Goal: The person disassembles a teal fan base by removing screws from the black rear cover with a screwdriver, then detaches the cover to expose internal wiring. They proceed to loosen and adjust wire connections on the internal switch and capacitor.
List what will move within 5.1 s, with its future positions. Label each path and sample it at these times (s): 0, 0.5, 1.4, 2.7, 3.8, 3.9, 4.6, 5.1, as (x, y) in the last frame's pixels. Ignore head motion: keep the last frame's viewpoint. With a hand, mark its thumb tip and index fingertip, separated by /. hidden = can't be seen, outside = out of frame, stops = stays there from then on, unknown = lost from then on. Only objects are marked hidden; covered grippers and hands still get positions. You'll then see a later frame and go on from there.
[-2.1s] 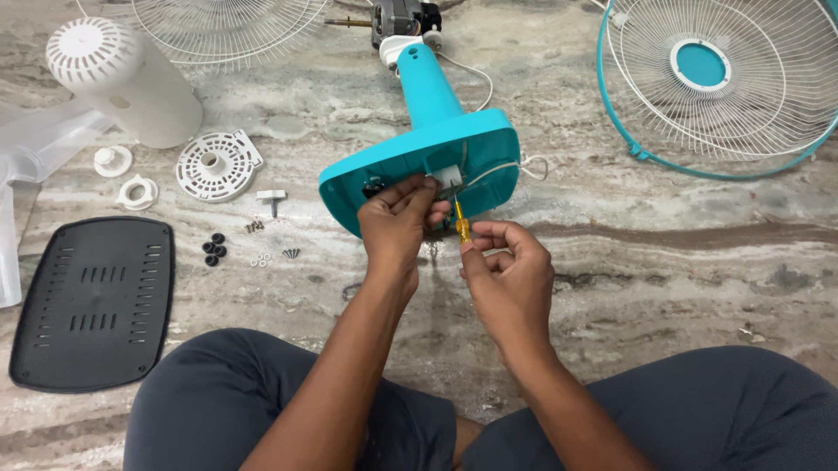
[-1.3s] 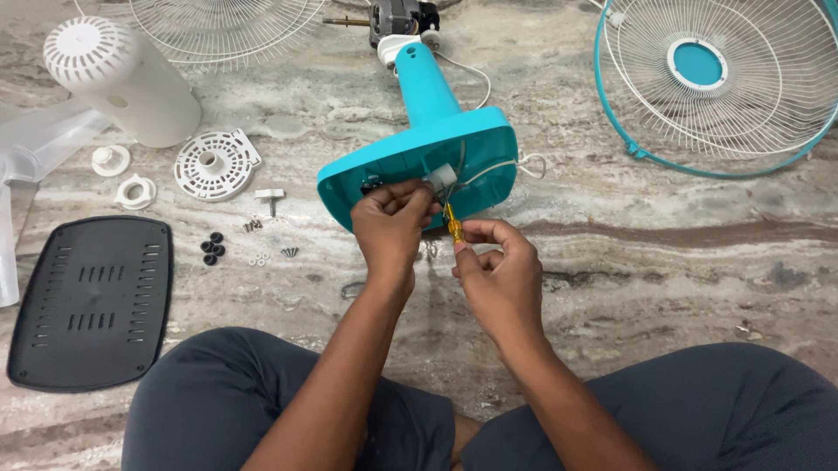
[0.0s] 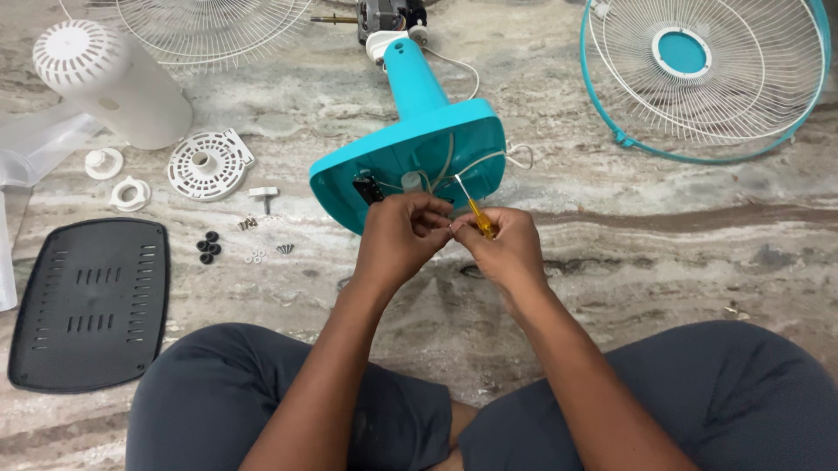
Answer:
yellow-handled screwdriver: (479, 218) (530, 206) (549, 207) (515, 193) (443, 212) (448, 215) (439, 225) (435, 226)
teal fan base with motor: (410, 148) (410, 143) (414, 146) (409, 139) (442, 142) (451, 141) stops
left hand: (454, 230)/(447, 208) (450, 237)/(444, 203) (438, 234)/(435, 210) (408, 204)/(403, 201) (393, 206)/(391, 206) (410, 216)/(406, 214) (410, 194)/(339, 153) (403, 189)/(344, 156)
right hand: (453, 225)/(454, 227) (511, 214)/(506, 209) (541, 215)/(543, 212) (497, 203)/(499, 197) (449, 228)/(447, 228) (450, 230)/(452, 229) (445, 246)/(440, 245) (440, 241)/(431, 251)

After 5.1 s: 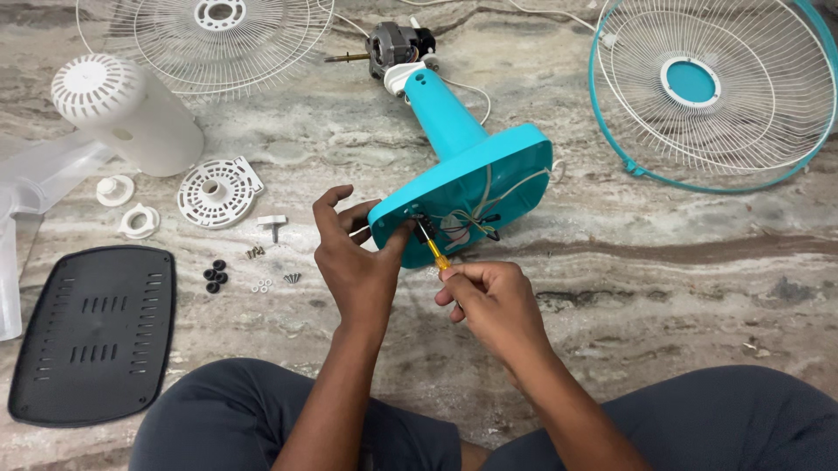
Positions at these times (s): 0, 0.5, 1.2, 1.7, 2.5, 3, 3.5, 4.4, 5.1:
left hand: (408, 222)/(350, 190) (409, 223)/(351, 192) (407, 226)/(384, 202) (390, 219)/(383, 199) (393, 227)/(376, 248) (438, 228)/(442, 250) (418, 235)/(388, 270) (407, 223)/(385, 206) (405, 231)/(382, 200)
right hand: (445, 275)/(436, 283) (444, 276)/(432, 287) (432, 273)/(429, 278) (441, 267)/(447, 267) (440, 263)/(452, 261) (432, 267)/(446, 262) (452, 278)/(439, 288) (440, 280)/(427, 289) (428, 283)/(430, 273)

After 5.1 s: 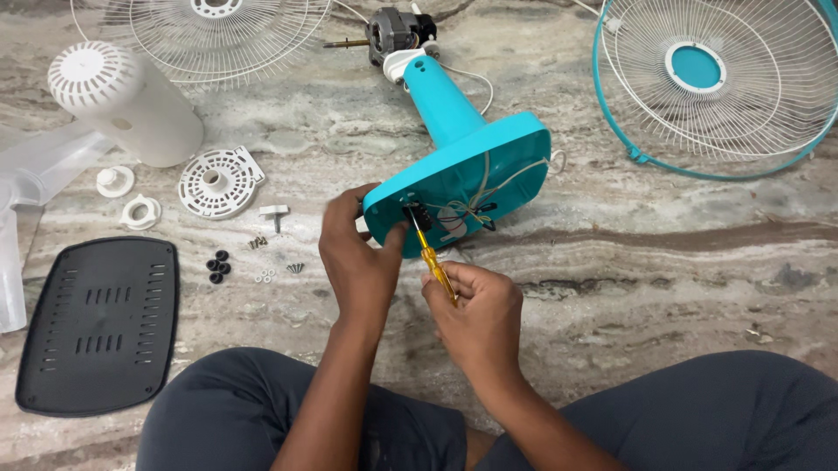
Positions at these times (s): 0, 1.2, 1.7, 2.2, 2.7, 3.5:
left hand: (402, 224)/(379, 192) (426, 236)/(419, 238) (431, 233)/(419, 241) (422, 235)/(419, 239) (436, 239)/(417, 249) (416, 241)/(417, 238)
right hand: (426, 277)/(429, 267) (430, 281)/(417, 288) (423, 281)/(423, 280) (431, 278)/(420, 279) (429, 278)/(429, 273) (425, 287)/(422, 277)

